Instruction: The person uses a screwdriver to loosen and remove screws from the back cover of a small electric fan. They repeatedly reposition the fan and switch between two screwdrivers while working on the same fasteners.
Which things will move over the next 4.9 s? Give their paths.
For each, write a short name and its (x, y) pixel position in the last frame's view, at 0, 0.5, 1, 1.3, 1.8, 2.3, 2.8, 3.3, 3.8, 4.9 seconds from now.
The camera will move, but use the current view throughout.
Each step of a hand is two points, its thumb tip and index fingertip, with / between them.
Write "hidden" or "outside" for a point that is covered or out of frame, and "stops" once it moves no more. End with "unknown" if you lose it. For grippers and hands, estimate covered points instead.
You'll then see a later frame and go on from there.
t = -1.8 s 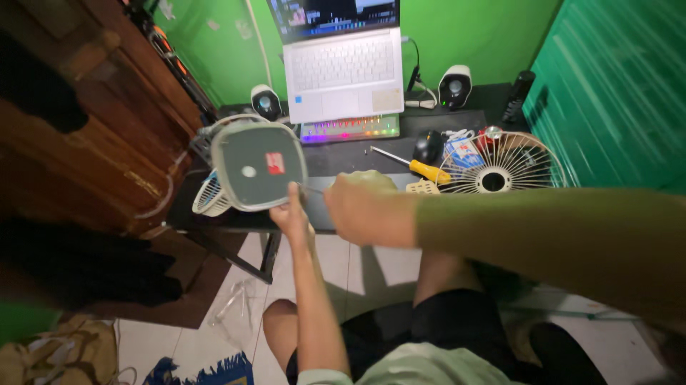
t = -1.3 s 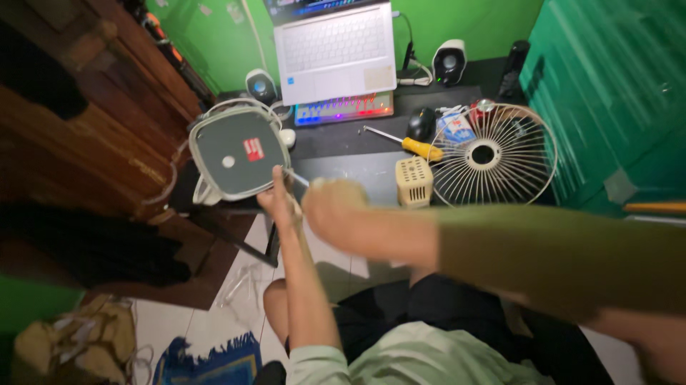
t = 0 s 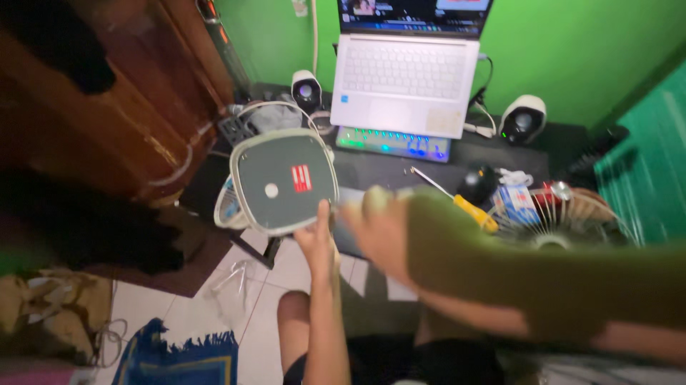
small white electric fan with blue blades and grey base plate: (280, 183) (305, 173) (300, 181) (298, 184) (304, 179) (305, 173) (296, 170) (298, 166) (294, 168) (291, 174)
red-handled screwdriver: (339, 210) (364, 176) (367, 175) (375, 185) (366, 171) (366, 161) (367, 150) (368, 135) (373, 133) (378, 142)
left hand: (323, 205)/(308, 196) (349, 185)/(334, 181) (348, 191)/(335, 188) (347, 198)/(340, 194) (352, 196)/(342, 189) (348, 186)/(344, 185) (344, 183)/(334, 177) (342, 181)/(337, 177) (340, 179)/(335, 176) (343, 184)/(338, 182)
right hand: (382, 248)/(392, 239) (394, 188)/(394, 177) (432, 184)/(403, 160) (406, 185)/(402, 173) (396, 174)/(393, 158) (394, 133)/(382, 117) (407, 127)/(408, 119) (409, 110)/(403, 92) (421, 104)/(411, 89) (405, 116)/(397, 105)

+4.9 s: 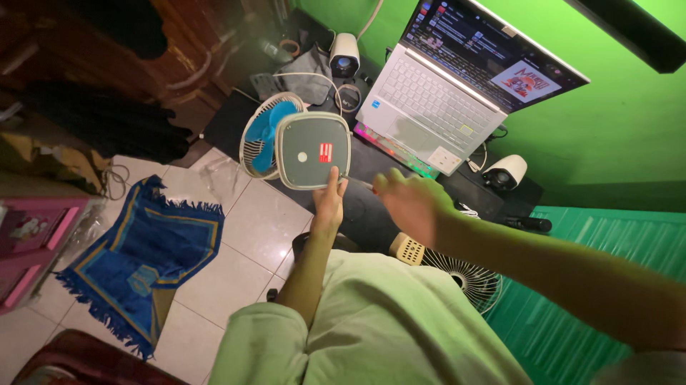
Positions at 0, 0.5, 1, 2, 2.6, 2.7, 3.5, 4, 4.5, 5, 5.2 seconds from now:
small white electric fan with blue blades and grey base plate: (300, 147) (305, 150) (307, 149) (312, 153) (308, 157) (307, 159) (296, 173) (290, 173) (272, 175) (280, 178) (282, 175)
red-handled screwdriver: (369, 186) (372, 199) (372, 198) (406, 171) (395, 168) (378, 181) stops
left hand: (334, 172)/(331, 165) (336, 176)/(334, 170) (339, 180)/(337, 174) (340, 186)/(335, 178) (327, 186)/(323, 181) (325, 186)/(322, 183) (312, 198)/(310, 199) (300, 200)/(296, 199) (292, 198)/(276, 194) (297, 198)/(295, 193) (299, 196)/(296, 189)
right hand: (387, 203)/(387, 193) (388, 214)/(390, 208) (387, 222)/(388, 218) (396, 189)/(403, 187) (397, 186)/(405, 182) (403, 181)/(407, 175) (401, 179)/(403, 178) (354, 155)/(347, 153) (324, 166)/(320, 165) (328, 171)/(324, 169) (331, 171)/(327, 169)

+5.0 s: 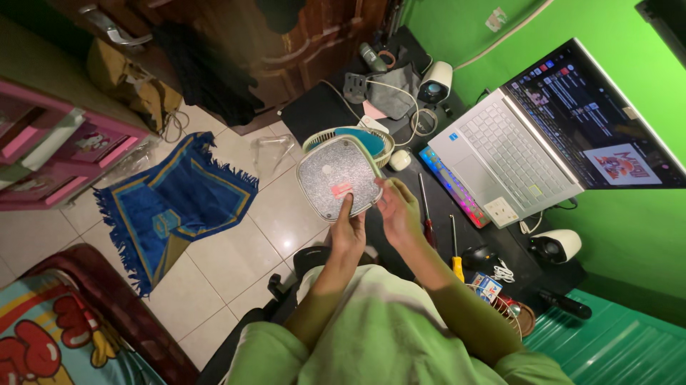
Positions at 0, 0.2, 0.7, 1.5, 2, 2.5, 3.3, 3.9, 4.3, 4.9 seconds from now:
small white electric fan with blue blades and grey base plate: (340, 173) (344, 172) (346, 172) (359, 171) (358, 169) stops
left hand: (347, 198)/(346, 191) (351, 198)/(349, 189) (365, 196)/(357, 188) (376, 198)/(368, 190) (376, 196)/(369, 190) stops
right hand: (391, 184)/(387, 182) (393, 186)/(390, 183) (395, 190)/(390, 187) (399, 205)/(397, 199) (395, 197)/(395, 192) (393, 199)/(390, 192) (397, 199)/(394, 190) (394, 199)/(390, 190) (394, 199)/(390, 192) (395, 192)/(392, 186)

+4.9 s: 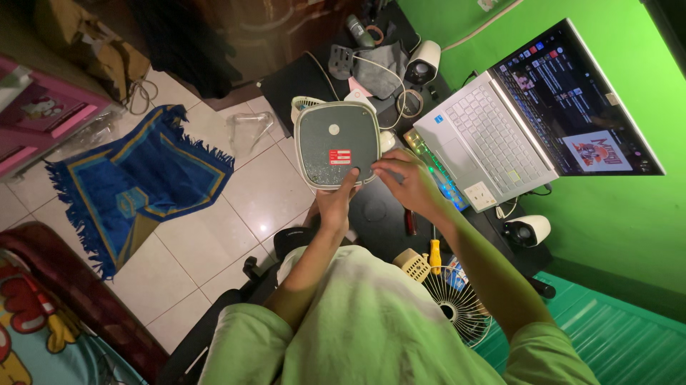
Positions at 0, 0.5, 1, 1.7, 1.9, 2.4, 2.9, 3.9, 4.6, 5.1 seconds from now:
right hand: (377, 173)/(374, 166) (372, 177)/(371, 169) (368, 175)/(370, 170) (371, 176)/(369, 167) (371, 175)/(371, 169) (365, 177)/(372, 172) (362, 176)/(374, 171) (369, 175)/(369, 168) (367, 178)/(370, 172) (388, 181)/(399, 165)

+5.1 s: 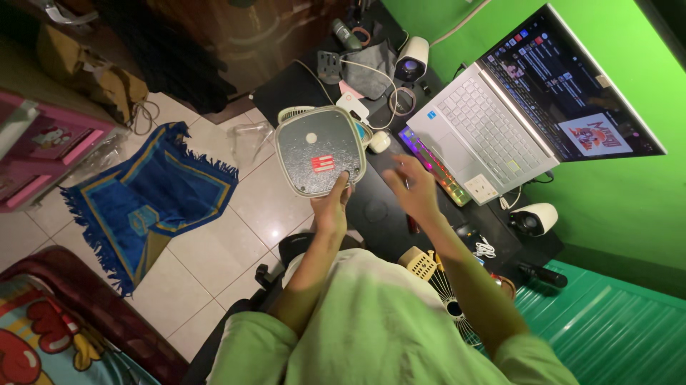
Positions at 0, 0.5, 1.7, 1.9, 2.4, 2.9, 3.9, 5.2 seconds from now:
small white electric fan with blue blades and grey base plate: (320, 150) (316, 150) (333, 147) stops
red-handled screwdriver: (411, 222) (408, 193) (446, 210) (443, 209) (436, 203) (428, 189) (424, 196) (410, 194)
left hand: (346, 176)/(335, 169) (347, 177)/(334, 172) (363, 177)/(349, 171) stops
right hand: (382, 179)/(392, 163) (405, 217)/(419, 207) (469, 229)/(468, 210) (464, 229)/(461, 209) (450, 222)/(454, 201) (441, 213)/(442, 195) (443, 216)/(437, 197) (425, 225)/(434, 200)

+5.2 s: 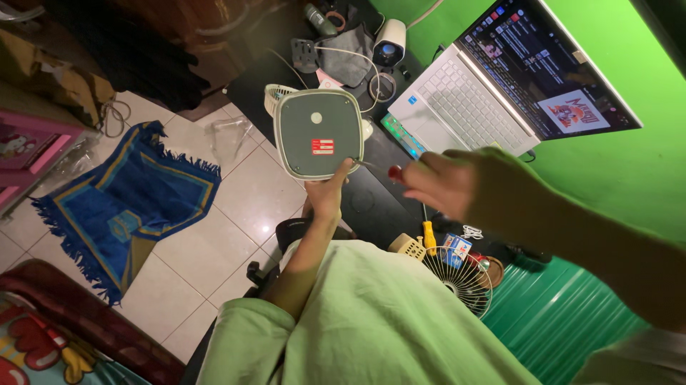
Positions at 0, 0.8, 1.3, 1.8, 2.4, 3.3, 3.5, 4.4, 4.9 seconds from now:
small white electric fan with blue blades and grey base plate: (317, 132) (316, 131) (317, 134) (319, 134) (318, 134) (323, 133) (322, 132) (336, 132) (342, 132)
red-handled screwdriver: (393, 172) (396, 161) (394, 163) (397, 166) (398, 165) (398, 170) (400, 171) (425, 181) (430, 184)
left hand: (349, 162)/(337, 159) (348, 161)/(335, 156) (349, 164)/(336, 157) (349, 163)/(337, 159) (350, 163)/(336, 156) (354, 163)/(336, 154) (354, 162)/(338, 154) (369, 166)/(358, 160) (376, 167)/(364, 159)
right hand: (411, 203)/(418, 178) (408, 188)/(433, 160) (409, 188)/(424, 161) (410, 192)/(432, 156) (410, 191)/(439, 163) (416, 198)/(427, 173) (416, 199)/(426, 177) (450, 209)/(444, 183) (446, 205)/(454, 197)

